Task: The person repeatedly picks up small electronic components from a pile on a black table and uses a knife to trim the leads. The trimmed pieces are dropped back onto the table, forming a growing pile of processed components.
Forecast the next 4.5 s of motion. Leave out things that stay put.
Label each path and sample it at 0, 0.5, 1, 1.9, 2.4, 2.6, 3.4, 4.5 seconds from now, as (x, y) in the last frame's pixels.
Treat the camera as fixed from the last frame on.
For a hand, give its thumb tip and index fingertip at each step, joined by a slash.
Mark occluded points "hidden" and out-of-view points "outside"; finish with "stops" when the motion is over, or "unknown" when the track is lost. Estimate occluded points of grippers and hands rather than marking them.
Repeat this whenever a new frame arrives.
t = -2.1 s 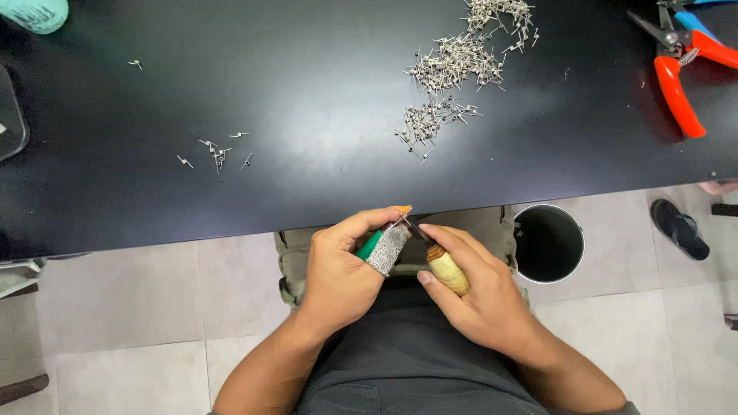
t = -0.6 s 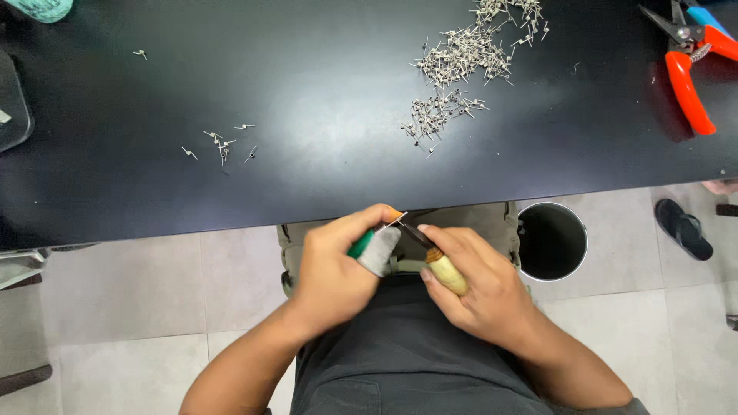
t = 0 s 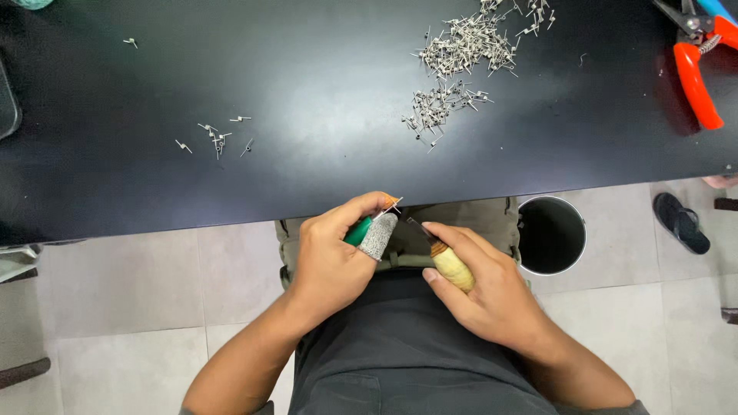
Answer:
pliers with yellow taped handle: (446, 259) (439, 260) (444, 257) (446, 269) (453, 264) (452, 266) (440, 265) (535, 205)
green-handled pin tool: (360, 231) (370, 238) hidden hidden (366, 262) (372, 255) (364, 243) (310, 222)
small metal component with wire leads: (394, 206) (402, 214) (403, 211) (398, 224) (396, 232) (400, 228) (401, 219) hidden
left hand: (381, 228)/(395, 202) (384, 236)/(400, 212) (378, 224)/(397, 215) (398, 225)/(402, 227) (364, 250)/(399, 226) (372, 243)/(398, 235) (395, 240)/(402, 215) (332, 221)/(349, 199)
right hand: (430, 271)/(426, 226) (424, 274)/(421, 230) (427, 272)/(424, 225) (428, 278)/(424, 234) (437, 278)/(435, 230) (435, 281)/(432, 234) (423, 278)/(420, 231) (484, 220)/(508, 164)

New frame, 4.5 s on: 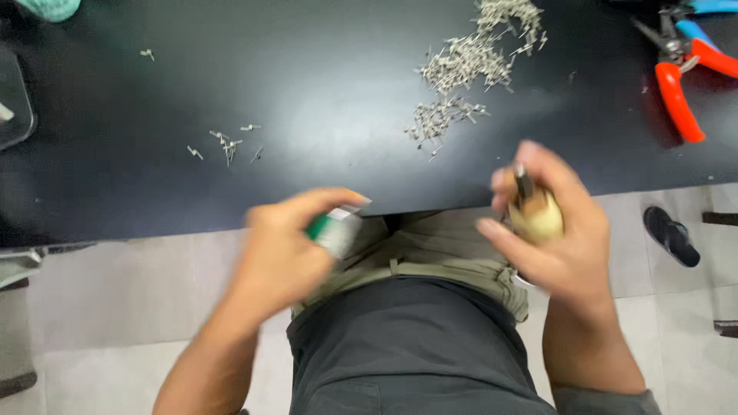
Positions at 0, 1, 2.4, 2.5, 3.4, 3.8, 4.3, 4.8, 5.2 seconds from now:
pliers with yellow taped handle: (533, 210) (526, 214) (445, 262) (444, 263) (441, 261) (438, 261) (447, 261) stops
green-handled pin tool: (319, 226) hidden (373, 240) (372, 239) (358, 243) (361, 239) (365, 236) (368, 232) (372, 236)
left hand: (341, 225)/(357, 204) (392, 250)/(436, 230) (403, 235)/(413, 209) (399, 232)/(409, 207) (392, 228)/(401, 210) (397, 232)/(404, 213) (392, 221)/(404, 207) (383, 237)/(403, 207) (395, 230)/(409, 211)
right hand: (485, 225)/(507, 172) (479, 226)/(496, 199) (428, 272)/(425, 226) (428, 272)/(425, 227) (421, 268)/(420, 227) (416, 266)/(416, 227) (426, 269)/(424, 226) stops

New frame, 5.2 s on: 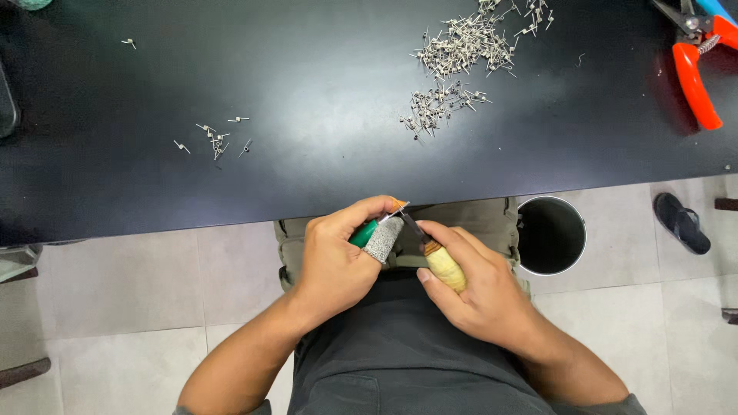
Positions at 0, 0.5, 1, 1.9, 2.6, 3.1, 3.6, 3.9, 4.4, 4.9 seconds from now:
pliers with yellow taped handle: (439, 259) (447, 257) (441, 260) (449, 271) (444, 270) (437, 271) (435, 271) (438, 271) (444, 267) (440, 271)
green-handled pin tool: (364, 233) (356, 233) (359, 242) (365, 258) (364, 248) (363, 241) (361, 242) (364, 246) hidden hidden
small metal component with wire leads: (400, 209) (390, 204) (403, 215) hidden (397, 223) (400, 221) (398, 223) (400, 225) (401, 225) (389, 230)
left hand: (389, 227)/(402, 207) (380, 225)/(385, 201) (346, 246)/(392, 216) (376, 227)/(398, 218) (388, 244)/(406, 219) (396, 238)/(404, 224) (391, 242)/(400, 223) (395, 242)/(402, 226) (360, 247)/(390, 226) (391, 242)/(374, 217)
right hand: (425, 271)/(420, 223) (430, 270)/(426, 222) (425, 273)/(419, 225) (436, 281)/(433, 231) (426, 281)/(419, 233) (421, 284)/(418, 235) (419, 284)/(416, 235) (422, 283)/(417, 236) stops

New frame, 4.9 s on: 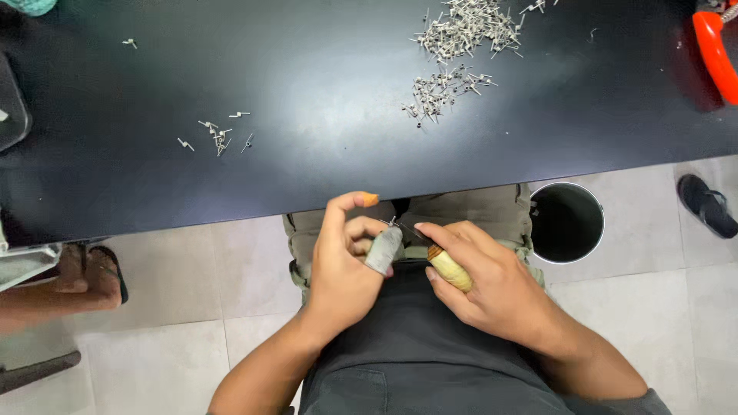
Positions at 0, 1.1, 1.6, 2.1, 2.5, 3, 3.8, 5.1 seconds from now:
pliers with yellow taped handle: (444, 262) (479, 303) (467, 316) (563, 123) (589, 97) stops
green-handled pin tool: hidden hidden hidden hidden (443, 275) (427, 234) (418, 215) (428, 220)
red-handled snips: (718, 32) (718, 32) (718, 32) (718, 32) (718, 32) (726, 14) (534, 251) (501, 230)
small metal component with wire leads: (392, 221) (396, 342) (393, 341) hidden hidden hidden hidden hidden
left hand: (395, 234)/(377, 208) (376, 350)/(379, 349) (369, 352)/(379, 333) (410, 255)/(427, 249) (449, 256)/(474, 258) (444, 183)/(446, 184) (409, 162)/(412, 167) (420, 173)/(415, 176)
right hand: (432, 272)/(420, 227) (466, 304)/(439, 304) (460, 316)/(422, 310) (540, 140)/(548, 87) (670, 64)/outside (691, 38)/outside (517, 264)/(536, 180) (496, 250)/(492, 182)

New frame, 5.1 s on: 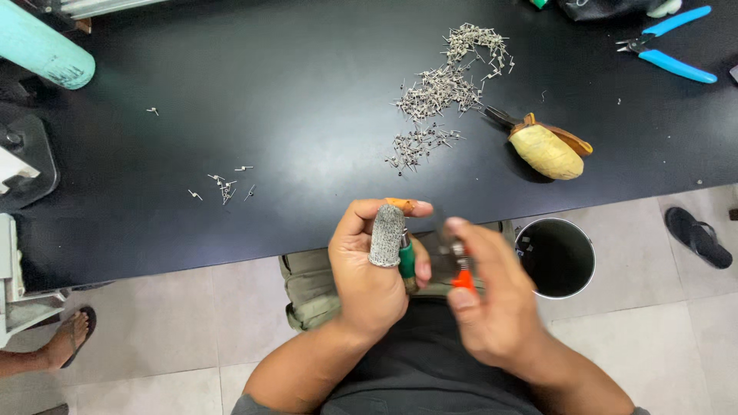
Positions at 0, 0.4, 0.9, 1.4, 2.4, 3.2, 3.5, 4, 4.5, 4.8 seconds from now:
pliers with yellow taped handle: (543, 148) (543, 148) (529, 146) (604, 129) (478, 130) (458, 254) (446, 285) (446, 281) (445, 282) (440, 290)
green-handled pin tool: (407, 258) (186, 223) (167, 211) (148, 200) (366, 253) (367, 261) (368, 264) (373, 263) (361, 265) (360, 264)
red-handled snips: (460, 265) (637, 121) stops
small metal component with wire leads: hidden hidden hidden hidden hidden (412, 230) (394, 237) (405, 237) (398, 241) (395, 242)
left hand: (398, 218)/(395, 220) (220, 201)/(200, 191) (187, 186)/(180, 197) (163, 202)/(170, 161) (390, 249)/(395, 221) (401, 253)/(411, 227) (397, 255)/(399, 230) (397, 256)/(405, 232) (389, 256)/(400, 239) (382, 252)/(393, 246)
right hand: (469, 284)/(464, 223) (615, 134)/(653, 82) (512, 163)/(521, 117) (628, 102)/(606, 78) (464, 143)/(467, 121) (432, 275)/(453, 213) (423, 298)/(426, 250) (429, 289)/(425, 246) (429, 285)/(424, 246) (426, 291)/(420, 252)

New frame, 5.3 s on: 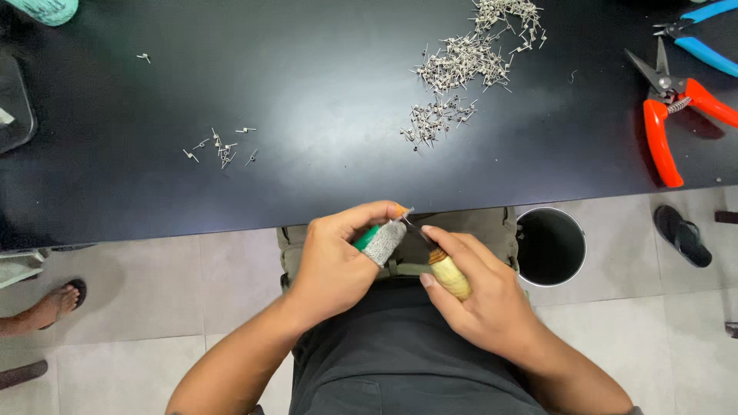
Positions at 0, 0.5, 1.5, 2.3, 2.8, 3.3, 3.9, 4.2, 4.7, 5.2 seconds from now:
pliers with yellow taped handle: (445, 269) (443, 270) (437, 280) (501, 104) (518, 93) (541, 139) (500, 227) (491, 239) (456, 266) (450, 264)
green-handled pin tool: (367, 239) (367, 239) (363, 236) (181, 198) (248, 245) (394, 238) (404, 255) (405, 258) (374, 235) (375, 238)
small metal component with wire leads: (406, 214) (407, 217) (403, 220) (221, 168) hidden hidden hidden hidden hidden hidden
small metal component with wire leads: hidden hidden hidden hidden hidden hidden (442, 241) (442, 249) (407, 209) (412, 214)
left hand: (397, 235)/(407, 221) (386, 239)/(406, 219) (377, 245)/(404, 224) (203, 194)/(201, 146) (278, 229)/(284, 209) (414, 231)/(428, 215) (419, 249)/(439, 236) (420, 257)/(437, 241) (406, 230)/(412, 204) (409, 231)/(417, 206)
right hand: (428, 277)/(428, 232) (425, 280)/(425, 233) (421, 291)/(419, 240) (495, 122)/(487, 101) (479, 101)/(500, 81) (475, 153)/(507, 117) (437, 243)/(457, 217) (433, 254)/(451, 228) (433, 273)/(437, 223) (430, 272)/(431, 225)

